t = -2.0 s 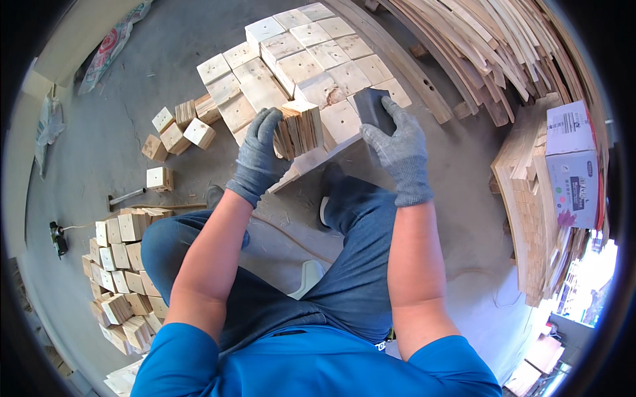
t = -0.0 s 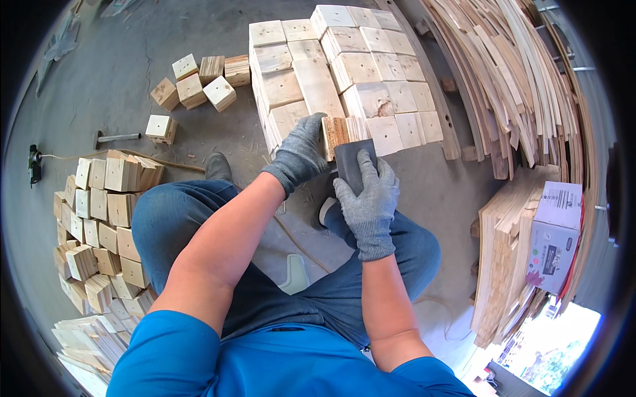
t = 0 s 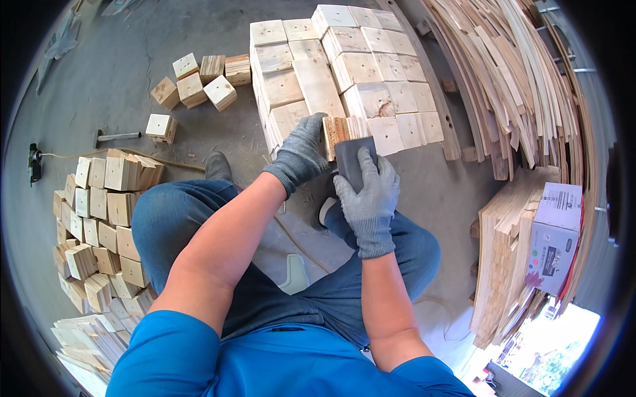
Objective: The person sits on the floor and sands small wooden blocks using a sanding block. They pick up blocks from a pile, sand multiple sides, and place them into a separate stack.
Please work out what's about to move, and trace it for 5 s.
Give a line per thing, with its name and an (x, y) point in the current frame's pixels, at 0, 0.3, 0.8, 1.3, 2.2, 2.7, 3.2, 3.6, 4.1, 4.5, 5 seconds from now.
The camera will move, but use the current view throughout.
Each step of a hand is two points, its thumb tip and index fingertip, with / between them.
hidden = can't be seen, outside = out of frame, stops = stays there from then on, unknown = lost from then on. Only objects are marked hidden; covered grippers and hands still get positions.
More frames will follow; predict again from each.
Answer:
dark sanding block: (356, 162) (348, 96) (347, 161) (345, 126) (369, 159) (387, 187) (381, 169) (373, 167) (376, 168) (379, 176) (376, 182)
layered wooden block: (344, 135) (335, 140) (344, 133) (335, 138) (345, 137) (352, 152) (86, 130) (102, 234) (76, 208) (65, 220) (61, 220)
left hand: (340, 161)/(326, 117) (343, 163)/(328, 116) (338, 156)/(325, 118) (339, 161)/(324, 116) (336, 162)/(325, 119) (327, 167)/(337, 123) (81, 145)/(84, 129) (109, 249)/(88, 242) (79, 220)/(64, 218) (74, 226)/(62, 223) (73, 222)/(60, 216)
right hand: (340, 178)/(364, 148) (334, 115)/(353, 90) (332, 179)/(355, 146) (332, 148)/(353, 116) (353, 176)/(378, 147) (374, 199)/(406, 180) (374, 177)/(392, 156) (367, 176)/(383, 154) (365, 180)/(382, 155) (368, 187)/(389, 166) (363, 188)/(385, 161)

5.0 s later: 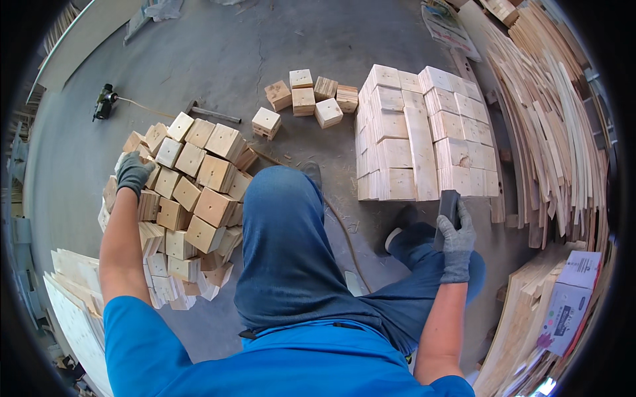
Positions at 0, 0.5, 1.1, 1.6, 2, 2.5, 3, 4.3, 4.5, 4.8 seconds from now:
dark sanding block: (448, 213) (478, 201) (467, 201) (459, 204) (454, 199) (459, 201) (461, 203) (452, 201) (438, 192) (412, 170)
layered wooden block: (129, 161) (130, 174) stops
layered wooden block: (266, 123) (266, 123) (266, 123) (262, 129) (268, 124) (357, 85) (410, 146) (400, 157) stops
left hand: (146, 166)/(132, 156) (211, 127)/(200, 112) (269, 135)/(262, 104) (265, 134)/(251, 111) (269, 122)/(251, 112) (350, 82)/(340, 66) (407, 142)/(396, 126) (399, 183)/(382, 134) (401, 181)/(392, 142) (395, 176)/(386, 143)
right hand: (439, 216)/(457, 199) (472, 204)/(488, 187) (460, 212)/(477, 195) (452, 217)/(471, 198) (448, 217)/(464, 192) (449, 218)/(468, 195) (451, 218)/(468, 197) (442, 216)/(461, 195) (426, 206)/(447, 182) (402, 186)/(419, 161)

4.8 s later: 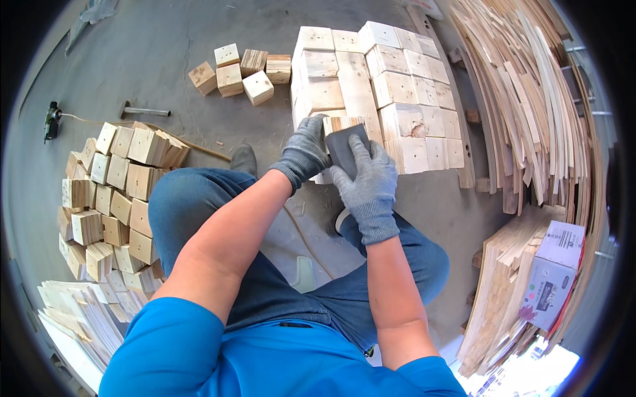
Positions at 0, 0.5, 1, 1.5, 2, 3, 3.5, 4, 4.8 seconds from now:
dark sanding block: (348, 149) (356, 116) (355, 149) (357, 127) (361, 153) (376, 157) (376, 121) (361, 117) (374, 210)
left hand: (335, 154)/(321, 116) (338, 154)/(328, 118) (343, 153)/(331, 115) (343, 156)/(334, 122) (343, 157)/(336, 120) (343, 155)/(336, 122) (343, 155)/(336, 123) (343, 154)/(333, 120) (342, 154)/(332, 116)
right hand: (337, 169)/(357, 137) (341, 133)/(364, 106) (341, 167)/(364, 136) (348, 142)/(366, 114) (350, 167)/(369, 138) (365, 168)/(386, 144) (368, 128)/(386, 109) (350, 134)/(369, 106) (360, 223)/(381, 197)

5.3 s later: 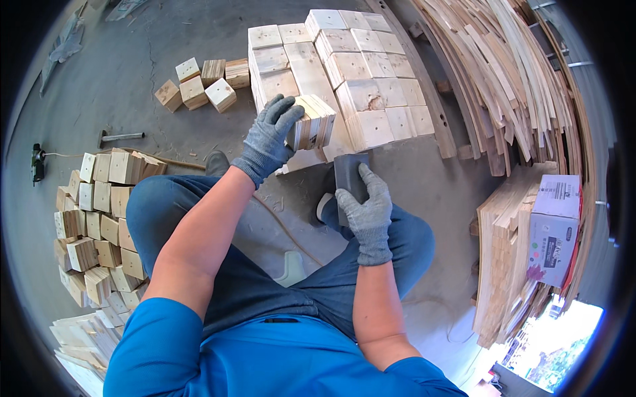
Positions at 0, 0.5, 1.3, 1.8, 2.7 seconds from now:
dark sanding block: (352, 181) (347, 176) (320, 172) (332, 107) (324, 155)
layered wooden block: (311, 122) (301, 137) (301, 138) (307, 138) (307, 138)
left hand: (291, 144)/(299, 110) (284, 168)/(293, 131) (303, 165)/(287, 120) (304, 158)/(288, 120) (305, 160)/(289, 122)
right hand: (338, 195)/(361, 170) (335, 189)/(358, 165) (311, 194)/(328, 163) (320, 127)/(337, 99) (314, 173)/(329, 144)

